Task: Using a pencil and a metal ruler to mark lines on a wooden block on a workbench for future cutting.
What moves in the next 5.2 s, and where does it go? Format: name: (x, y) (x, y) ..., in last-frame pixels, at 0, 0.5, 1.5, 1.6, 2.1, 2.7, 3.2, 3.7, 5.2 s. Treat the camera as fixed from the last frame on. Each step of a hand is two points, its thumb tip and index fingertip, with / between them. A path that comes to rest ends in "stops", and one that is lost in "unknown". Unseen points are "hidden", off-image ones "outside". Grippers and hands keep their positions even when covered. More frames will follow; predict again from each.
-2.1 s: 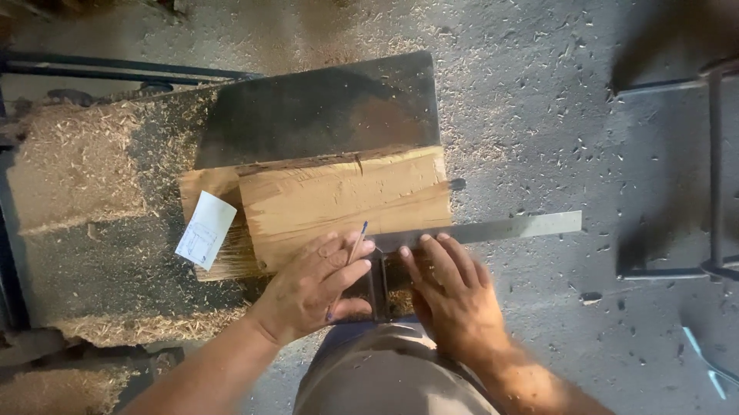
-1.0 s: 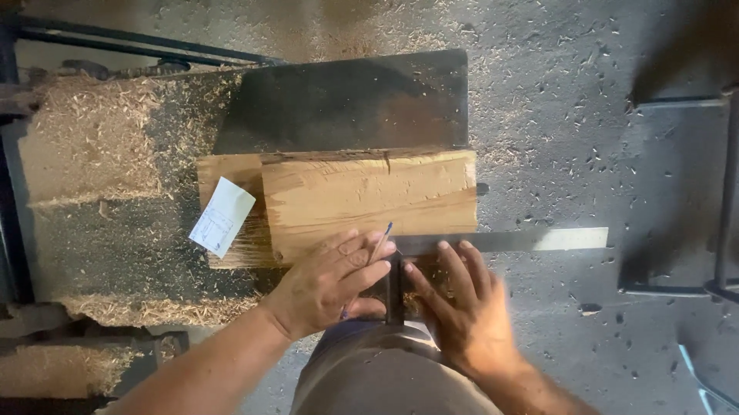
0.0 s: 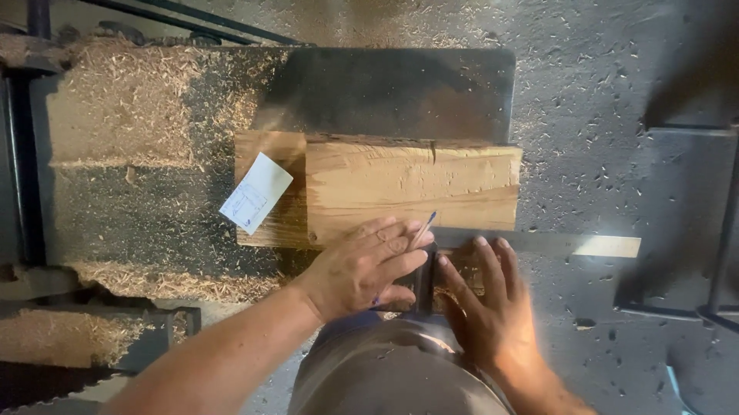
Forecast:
pencil with blue end: (413, 243) (412, 244) (414, 244) (414, 244) (413, 246) (410, 258) (414, 253) (416, 239) (426, 237)
left hand: (418, 297)/(427, 258) (417, 298)/(427, 257) (421, 299)/(433, 254) (422, 300)/(434, 255) (420, 301)/(434, 255) (421, 285)/(441, 254) (437, 259)/(436, 237) (444, 248)/(441, 232) (457, 241)/(449, 233)
right hand: (445, 288)/(444, 262) (441, 295)/(443, 262) (440, 302)/(451, 262) (439, 302)/(447, 262) (436, 300)/(444, 262) (438, 312)/(447, 261) stops

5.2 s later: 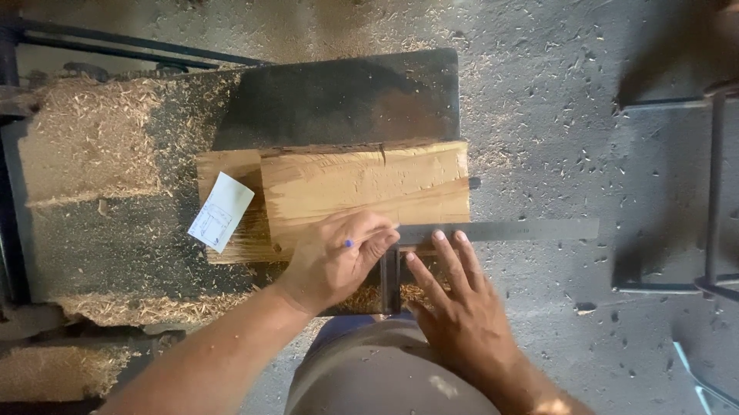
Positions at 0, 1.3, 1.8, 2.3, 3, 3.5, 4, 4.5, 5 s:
metal try square ruler: (483, 232) (485, 231) (484, 231) (478, 234) (463, 269) (462, 286) (476, 280) (497, 371) (624, 364)
pencil with blue end: (367, 236) (406, 234) (380, 235) (336, 277) (373, 299) (366, 311) (384, 318) outside (388, 367)
left hand: (393, 237)/(392, 231) (435, 237)/(435, 227) (408, 231)/(406, 240) (352, 277)/(361, 292) (392, 317)/(379, 336) (379, 321)/(384, 342) (409, 333)/(414, 341) outside/(474, 387) outside/(425, 337)
right hand: (410, 308)/(409, 255) (411, 311)/(413, 252) (409, 309)/(412, 253) (419, 294)/(421, 252) (462, 277)/(467, 236) (486, 298)/(486, 271) (491, 294)/(490, 261) (524, 340)/(535, 301) outside

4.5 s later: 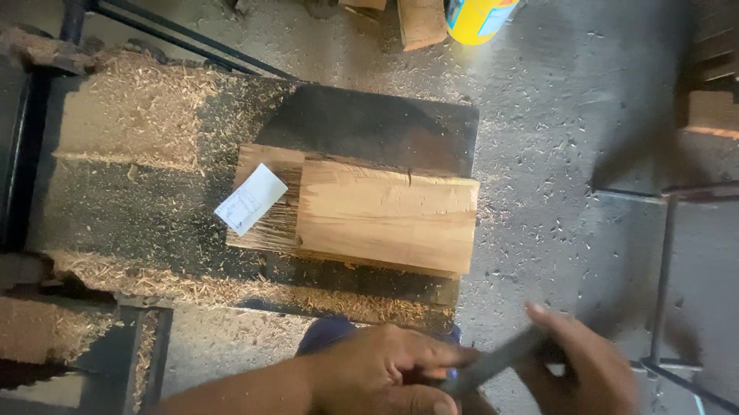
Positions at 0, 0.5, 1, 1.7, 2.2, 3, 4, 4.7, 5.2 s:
metal try square ruler: (502, 357) (595, 377) (502, 329) (460, 287) (450, 259) (450, 250) stops
pencil with blue end: (436, 373) (414, 341) (367, 329) (364, 266) (373, 236) (385, 266) stops
left hand: (450, 403)/(488, 362) (418, 382)/(441, 327) (393, 348)/(388, 357) (390, 284)/(390, 299) (382, 244)/(381, 259) (387, 253)/(390, 234) stops
right hand: (517, 347)/(531, 313) (694, 410)/(683, 387) (600, 298)/(535, 298) (471, 297)/(476, 276) (476, 267)/(473, 253) (474, 267)/(473, 249) stops

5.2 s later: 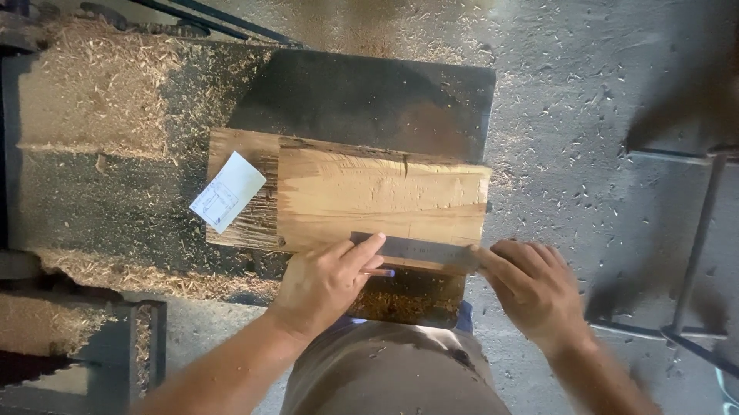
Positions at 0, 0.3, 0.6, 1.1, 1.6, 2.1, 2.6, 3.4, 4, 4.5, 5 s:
metal try square ruler: (450, 254) (450, 254) (451, 255) (451, 255) (454, 255) (454, 254) (455, 254) (457, 256) (461, 255) (458, 256) (474, 262)
pencil with blue end: (374, 272) (374, 273) (374, 273) (375, 272) (376, 276) (355, 260) (369, 251) (416, 253) (420, 248) (412, 249) (333, 295)
left hand: (377, 259)/(380, 239) (377, 257)/(380, 238) (378, 258)/(380, 238) (377, 263)/(382, 238) (381, 264)/(390, 243) (388, 254)/(394, 254) (404, 245)/(402, 245) (448, 251)/(434, 260) (456, 243)/(446, 255) (448, 247)/(440, 255) (369, 294)/(374, 315)
right hand: (481, 267)/(478, 246) (481, 267)/(478, 248) (480, 264)/(481, 254) (482, 267)/(476, 256) (482, 268)/(475, 263) (484, 266)/(476, 261) (483, 267)/(475, 263) (484, 267)/(476, 258) (482, 267)/(477, 256) (480, 269)/(478, 261) (509, 289)/(516, 273)

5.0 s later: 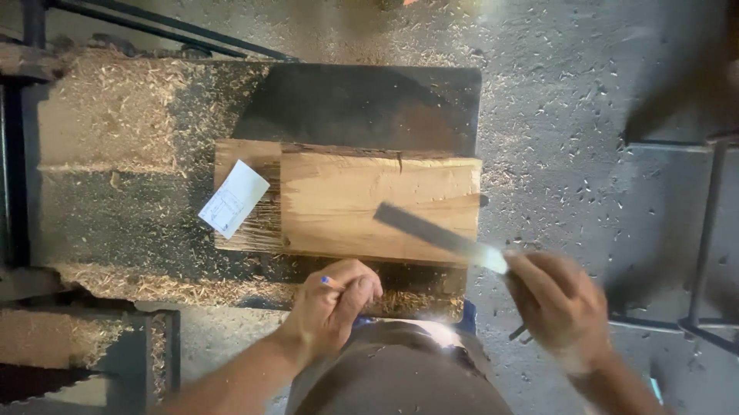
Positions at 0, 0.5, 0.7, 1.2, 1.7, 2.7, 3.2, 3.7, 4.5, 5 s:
metal try square ruler: (471, 249) (526, 284) (457, 289) (371, 260) (454, 251) (390, 367) (399, 344) (401, 333) stops
pencil with blue end: (335, 284) (347, 341) (356, 337) (379, 329) (400, 321) outside (399, 395) (397, 390) (397, 385) (399, 381)
left hand: (369, 279)/(376, 302) (366, 348)/(383, 320) (328, 358)/(341, 328) (296, 349)/(302, 355) (377, 333)/(377, 346) outside/(372, 400) (389, 383)/(390, 382) (387, 376)/(387, 377) (387, 373)/(385, 370) (387, 368)/(387, 365)
right hand: (506, 273)/(511, 256) (488, 296)/(478, 312) (431, 291)/(414, 314) (345, 291)/(326, 306) (400, 274)/(385, 283) (412, 336)/(428, 341) (431, 288)/(417, 274) (442, 278)/(422, 267) stops

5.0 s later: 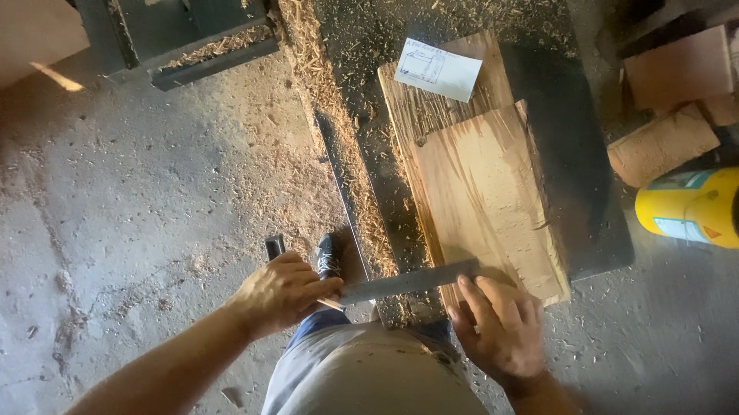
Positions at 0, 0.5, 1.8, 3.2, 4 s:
metal try square ruler: (383, 287) (385, 287) (389, 289) (409, 273) (377, 275)
pencil with blue end: (329, 303) (329, 303) (331, 307) (326, 277) (317, 275)
left hand: (333, 287)/(339, 286) (336, 291)/(340, 288) (336, 291)/(347, 283) (336, 276)/(346, 263) (327, 272)/(343, 263)
right hand: (454, 304)/(463, 282) (453, 306)/(464, 281) (459, 298)/(467, 284) (490, 299)/(496, 290) (396, 387)/(399, 379)

